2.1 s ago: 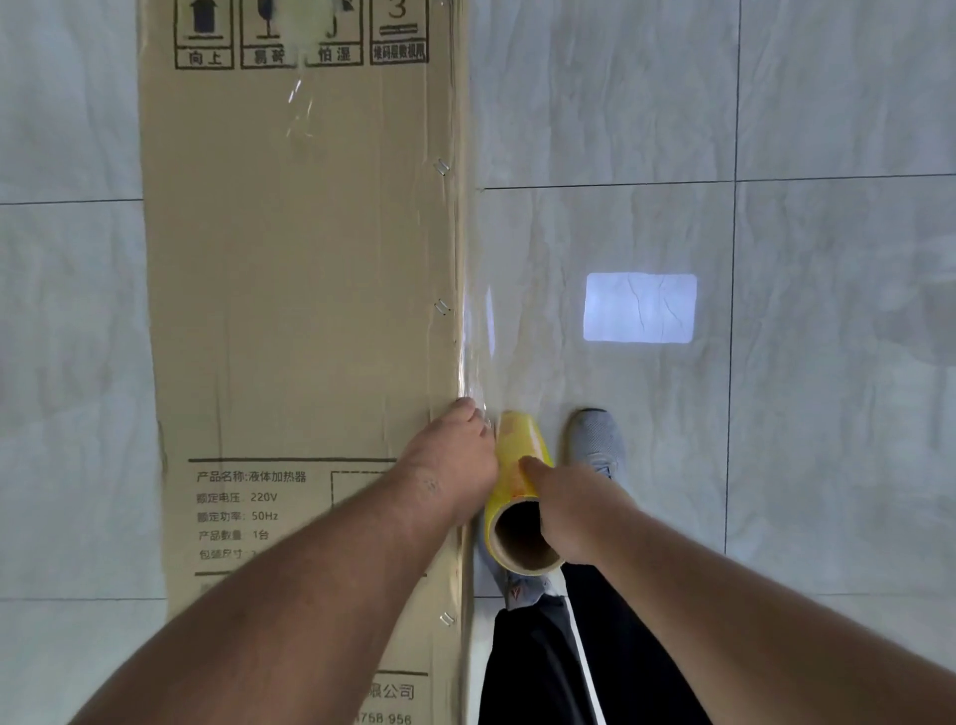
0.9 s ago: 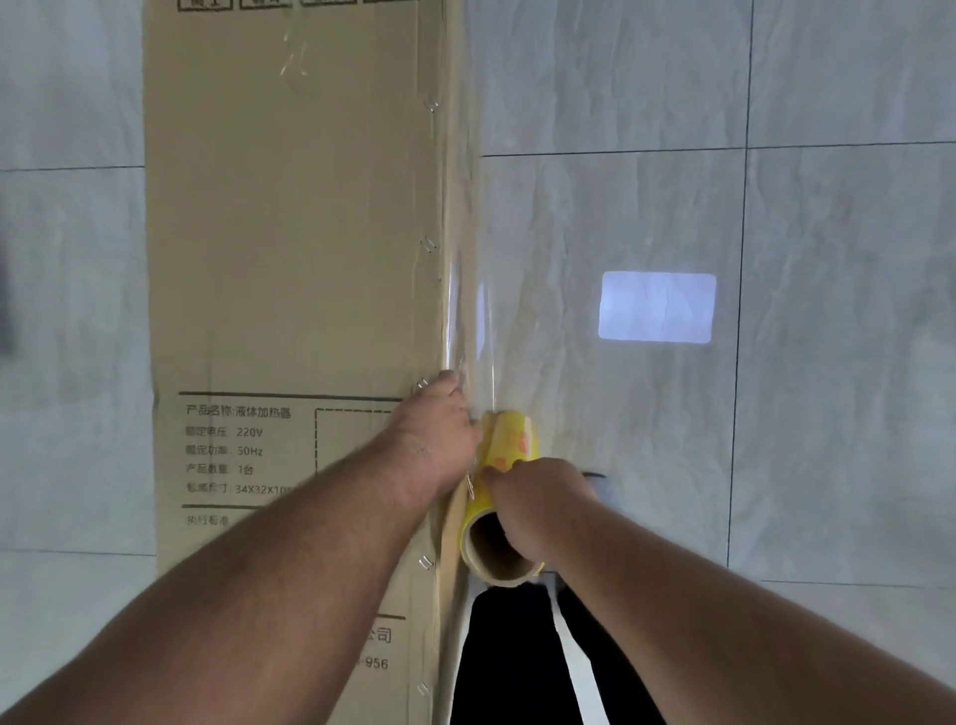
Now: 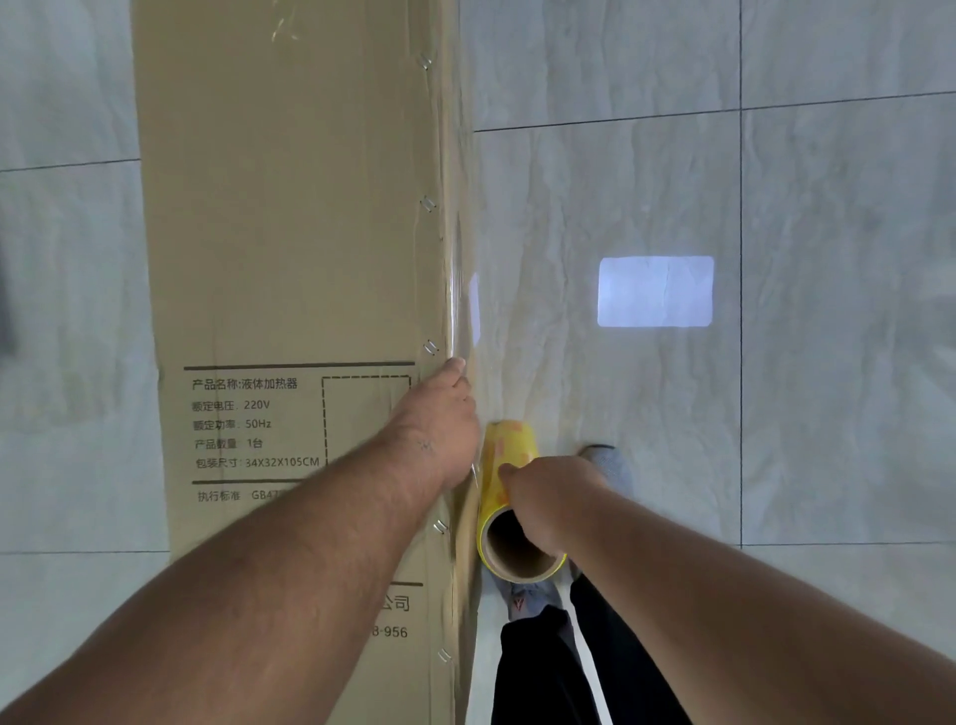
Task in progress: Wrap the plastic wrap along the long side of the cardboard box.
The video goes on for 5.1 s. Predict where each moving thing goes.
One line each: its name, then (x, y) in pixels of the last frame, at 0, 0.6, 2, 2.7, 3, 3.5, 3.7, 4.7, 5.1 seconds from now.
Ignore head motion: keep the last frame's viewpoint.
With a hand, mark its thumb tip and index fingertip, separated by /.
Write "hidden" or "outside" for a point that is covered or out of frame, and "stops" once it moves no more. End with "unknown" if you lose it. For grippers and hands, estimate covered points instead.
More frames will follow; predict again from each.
yellow roll of plastic wrap: (517, 499) (519, 536) (518, 588) (509, 599) (503, 600) (502, 630) (501, 628) (501, 663) (504, 660)
left hand: (451, 437)/(453, 407) (449, 467)/(461, 442) (467, 510)/(483, 476) (468, 549)/(468, 524) (463, 556)/(464, 531) (466, 580)/(477, 539) (467, 605)/(479, 567) (455, 646)/(462, 626) (472, 652)/(487, 612)
right hand: (545, 504)/(513, 461) (559, 568)/(530, 484) (560, 616)/(524, 538) (537, 642)/(544, 579) (538, 633)/(536, 562) (529, 654)/(513, 589) (522, 654)/(527, 581) (523, 677)/(511, 624) (529, 706)/(536, 627)

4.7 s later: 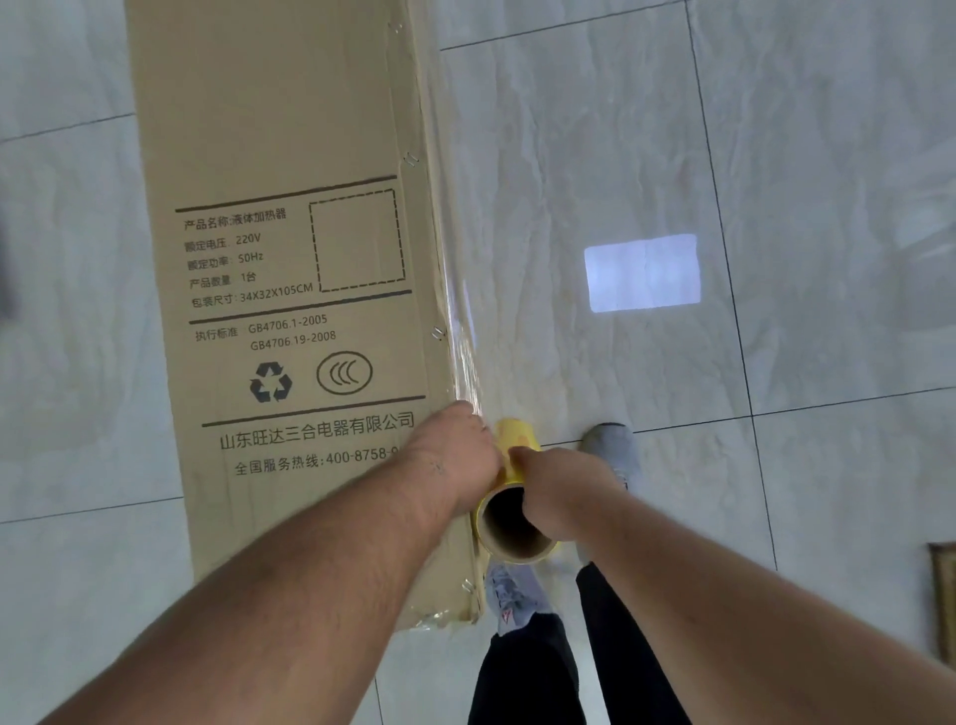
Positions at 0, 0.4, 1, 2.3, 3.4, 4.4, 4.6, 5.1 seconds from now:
yellow roll of plastic wrap: (515, 487) (519, 489) (521, 542) (526, 575) (519, 689) outside outside outside
left hand: (466, 472)/(472, 461) (484, 473)/(497, 445) (474, 525)/(468, 496) (482, 574)/(475, 542) (466, 597)/(476, 574) (456, 627)/(483, 607) (425, 644)/(455, 613) (399, 636)/(415, 618)
right hand: (538, 490)/(522, 456) (548, 522)/(548, 459) (547, 561)/(519, 497) (565, 614)/(555, 542) outside/(544, 638) outside/(495, 686) outside/(471, 692) outside/(446, 717)

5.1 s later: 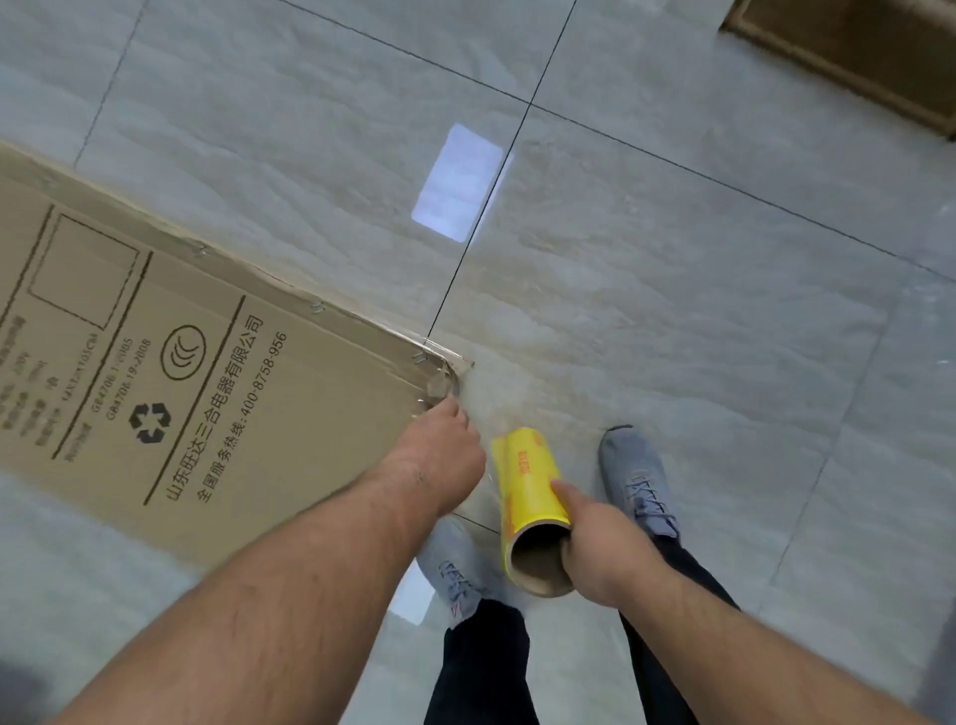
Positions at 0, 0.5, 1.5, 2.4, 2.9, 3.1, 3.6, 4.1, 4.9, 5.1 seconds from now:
yellow roll of plastic wrap: (535, 508) (496, 539) (460, 587) (410, 627) (362, 665) (343, 654) (308, 676) (312, 652) (279, 641) (253, 635)
left hand: (449, 458)/(455, 443) (437, 489)/(449, 452) (386, 543)/(410, 500) (377, 564)/(376, 549) (366, 587)/(372, 561) (341, 611)/(345, 592) (330, 617)/(335, 603) (329, 619)/(338, 602) (306, 607)/(320, 587) (298, 610)/(321, 599)
right hand: (574, 537)/(556, 471) (521, 566)/(531, 496) (471, 643)/(489, 567) (418, 680)/(450, 604) (376, 710)/(387, 623) (350, 692)/(368, 618) (322, 717)/(336, 631) (295, 708)/(351, 645) (238, 681)/(286, 657) (233, 684)/(263, 653)

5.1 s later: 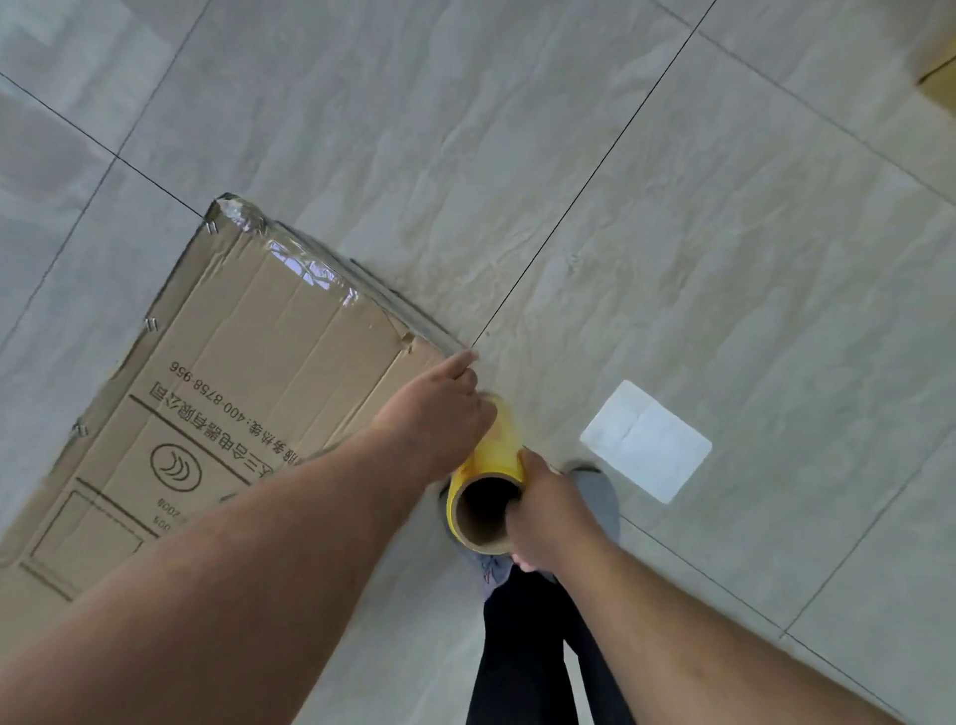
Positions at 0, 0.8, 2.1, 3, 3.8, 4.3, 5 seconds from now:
yellow roll of plastic wrap: (490, 475) (478, 510) (405, 577) (368, 605) (345, 626) (313, 663) (306, 680)
left hand: (459, 414)/(468, 399) (435, 479)/(446, 447) (385, 536)/(420, 502) (339, 562)/(372, 531) (314, 589)/(329, 565) (304, 605)/(341, 563) (281, 657)/(333, 617)
right hand: (526, 500)/(517, 472) (493, 551)/(506, 495) (424, 618)/(433, 558) (385, 661)/(408, 585) (358, 673)/(388, 608) (330, 714)/(354, 633) outside/(349, 653)

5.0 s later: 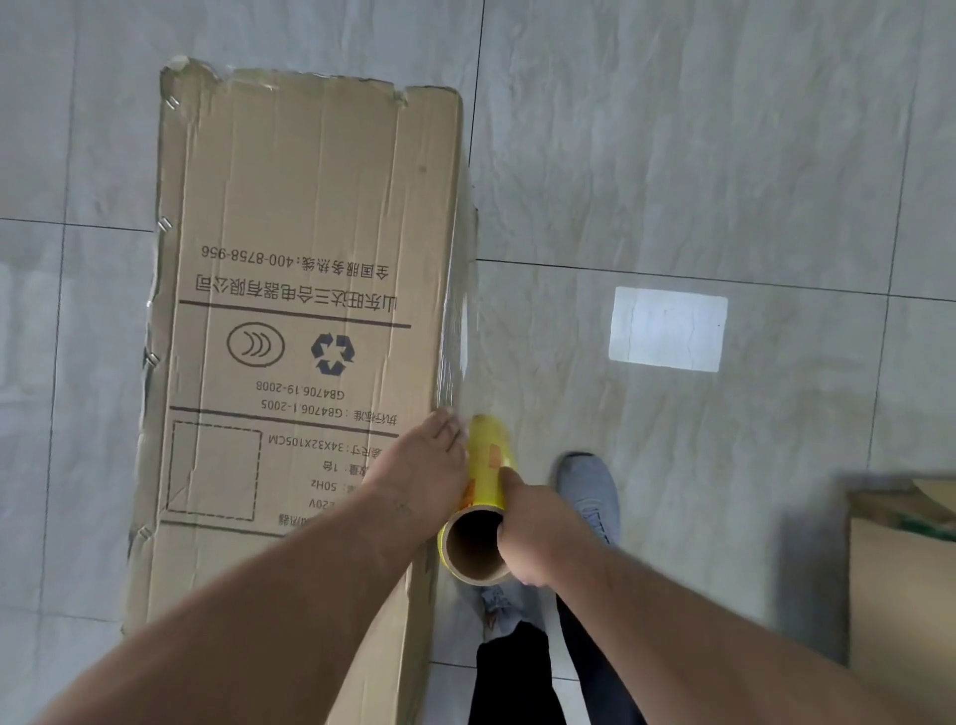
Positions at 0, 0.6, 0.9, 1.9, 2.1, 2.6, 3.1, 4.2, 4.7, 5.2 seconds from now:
yellow roll of plastic wrap: (482, 499) (474, 527) (481, 554) (483, 563) (479, 595) (449, 632) (461, 660) (456, 703) outside outside
left hand: (447, 480)/(474, 432) (438, 501)/(454, 467) (446, 529)/(469, 480) (436, 550)/(463, 503) (452, 562)/(470, 512) (419, 611)/(424, 571) (431, 638)/(453, 584) (421, 674)/(438, 614) outside/(427, 671) outside/(422, 680)
right hand: (519, 529)/(508, 464) (497, 553)/(493, 514) (523, 587)/(503, 508) (512, 592)/(506, 536) (513, 624)/(506, 549) (469, 646)/(454, 584) (495, 693)/(482, 606) outside/(479, 645) outside/(447, 704) outside/(463, 710)

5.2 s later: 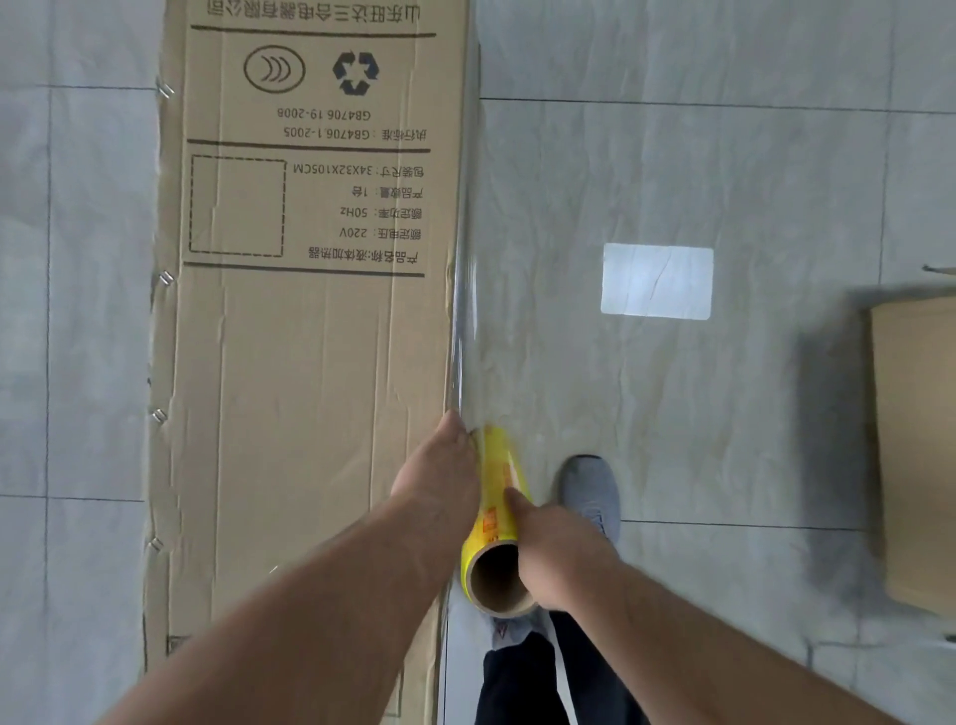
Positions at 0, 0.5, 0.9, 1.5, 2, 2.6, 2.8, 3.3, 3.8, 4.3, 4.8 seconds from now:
yellow roll of plastic wrap: (497, 523) (494, 545) (496, 558) (488, 610) (494, 645) (490, 657) (482, 695) (481, 717) outside outside outside
left hand: (456, 492)/(465, 449) (454, 543)/(478, 485) (451, 542)/(465, 505) (462, 598)/(480, 540) (462, 626)/(487, 571) (451, 644)/(471, 597) (443, 663)/(450, 614) (440, 711)/(459, 651) outside/(454, 657) outside/(432, 706) outside
right hand: (540, 553)/(509, 473) (524, 569)/(520, 534) (534, 576)/(523, 539) (506, 627)/(506, 578) (526, 665)/(504, 597) (522, 692)/(514, 639) (520, 724)/(503, 657) outside/(500, 711) outside/(481, 722) outside/(495, 724) outside

